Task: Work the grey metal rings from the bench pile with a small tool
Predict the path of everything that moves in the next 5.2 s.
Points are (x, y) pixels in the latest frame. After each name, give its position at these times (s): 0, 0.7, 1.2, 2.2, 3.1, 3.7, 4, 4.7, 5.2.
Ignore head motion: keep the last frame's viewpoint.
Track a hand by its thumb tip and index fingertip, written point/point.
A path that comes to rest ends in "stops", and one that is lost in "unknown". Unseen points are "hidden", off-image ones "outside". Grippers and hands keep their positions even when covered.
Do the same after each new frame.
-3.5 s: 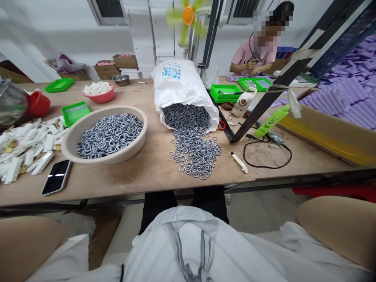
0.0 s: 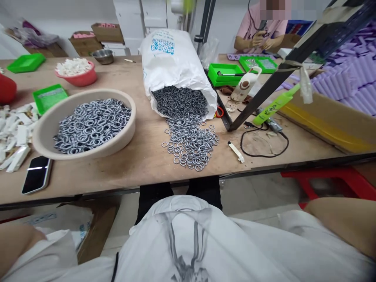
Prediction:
small cream utility knife: (236, 152) (236, 145) (195, 147) (185, 142) (186, 139) (184, 145) (185, 147) (177, 157) (181, 147)
handful of grey metal rings: hidden hidden (182, 147) (177, 147) (169, 154) (172, 146) (171, 144) (170, 154) (174, 158)

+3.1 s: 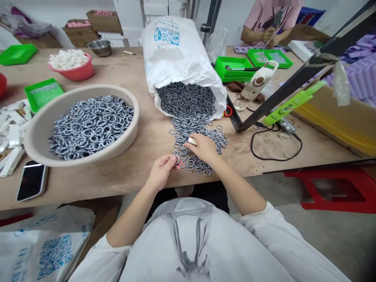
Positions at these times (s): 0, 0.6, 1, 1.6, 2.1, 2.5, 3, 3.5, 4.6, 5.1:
small cream utility knife: (192, 141) (193, 149) (193, 151) (186, 163) (189, 151) (173, 138) (184, 148) (184, 149) (166, 137) (184, 158)
handful of grey metal rings: (176, 160) (179, 150) (178, 149) (178, 160) (182, 166) (160, 163) (174, 154) (176, 159) (156, 163) (173, 160)
left hand: (179, 157)/(180, 160) (181, 146)/(182, 151) (180, 147)/(177, 157) (177, 148)/(177, 161) (182, 157)/(178, 170) (161, 154)/(163, 153) (176, 147)/(176, 156) (174, 149)/(176, 160) (157, 155)/(160, 151) (175, 152)/(174, 159)
right hand: (185, 143)/(188, 139) (181, 146)/(185, 152) (181, 151)/(182, 151) (177, 164)/(186, 168) (183, 150)/(194, 160) (173, 139)/(175, 139) (174, 147)/(175, 153) (174, 150)/(174, 155) (167, 137)/(168, 136) (173, 161)/(177, 158)

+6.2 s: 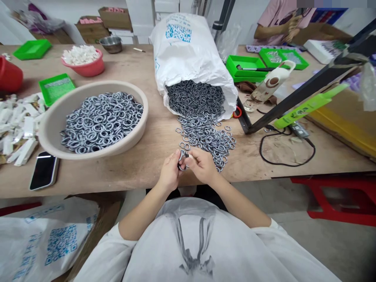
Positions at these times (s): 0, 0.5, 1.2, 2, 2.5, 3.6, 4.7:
small cream utility knife: (190, 157) (188, 159) (177, 127) (199, 143) (193, 158) hidden (225, 142)
beige basin of grey rings: (95, 120) (95, 120) (95, 120) (95, 120) (95, 120) (92, 119) (119, 121)
handful of grey metal rings: (182, 161) (181, 162) (160, 162) (188, 154) (184, 158) hidden hidden
left hand: (183, 149)/(181, 162) (182, 151)/(180, 164) (159, 152)/(163, 154) (189, 144)/(187, 157) (186, 145)/(183, 157) (143, 129)/(139, 132) (195, 147)/(193, 144)
right hand: (184, 156)/(184, 163) (179, 163)/(182, 173) (179, 129)/(180, 131) (193, 143)/(190, 149) (184, 160)/(194, 165) unknown

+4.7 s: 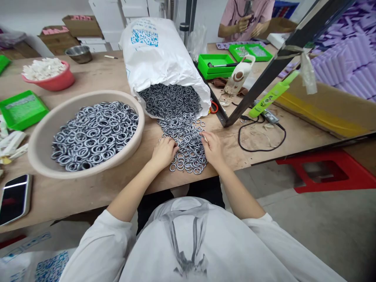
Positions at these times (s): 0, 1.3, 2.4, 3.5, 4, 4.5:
small cream utility knife: (204, 139) (182, 143) (176, 159) (178, 139) (175, 154) (172, 160)
handful of grey metal rings: hidden (164, 150) (168, 158) (159, 162) (168, 157) (166, 159)
left hand: (178, 148)/(176, 145) (164, 154)/(167, 150) (167, 151)/(168, 163) (161, 155)/(165, 155) (168, 151)/(169, 160) (165, 151)/(166, 161)
right hand: (202, 138)/(198, 133) (172, 146)/(176, 149) (170, 159)/(179, 164) (169, 142)/(172, 148) (166, 154)/(167, 151) (164, 164)/(175, 167)

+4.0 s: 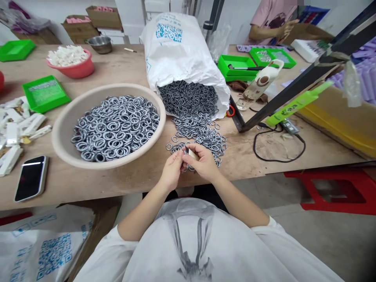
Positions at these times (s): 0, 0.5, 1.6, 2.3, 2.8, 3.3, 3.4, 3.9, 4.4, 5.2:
small cream utility knife: (192, 154) (187, 159) (189, 142) (195, 149) (188, 164) (192, 144) (179, 146) (181, 148) (194, 152) (188, 160)
handful of grey metal rings: (184, 155) (182, 158) (169, 162) (182, 160) (180, 165) (179, 169) (172, 169) (164, 158) (182, 157) (182, 159)
left hand: (186, 150)/(184, 159) (184, 149)/(181, 160) (173, 154)/(175, 154) (182, 153)/(181, 167) (181, 153)/(178, 170) (182, 165)/(182, 181) (176, 162)/(180, 169) (170, 155)/(169, 158) (187, 152)/(184, 160) (184, 151)/(180, 160)
right hand: (184, 152)/(183, 150) (180, 163)/(189, 166) (188, 144)/(189, 141) (185, 151)/(185, 154) (179, 166)/(192, 171) (183, 144)/(189, 150) (174, 148)/(178, 145) (172, 149)/(180, 155) (182, 154)/(184, 151) (180, 162)/(191, 168)

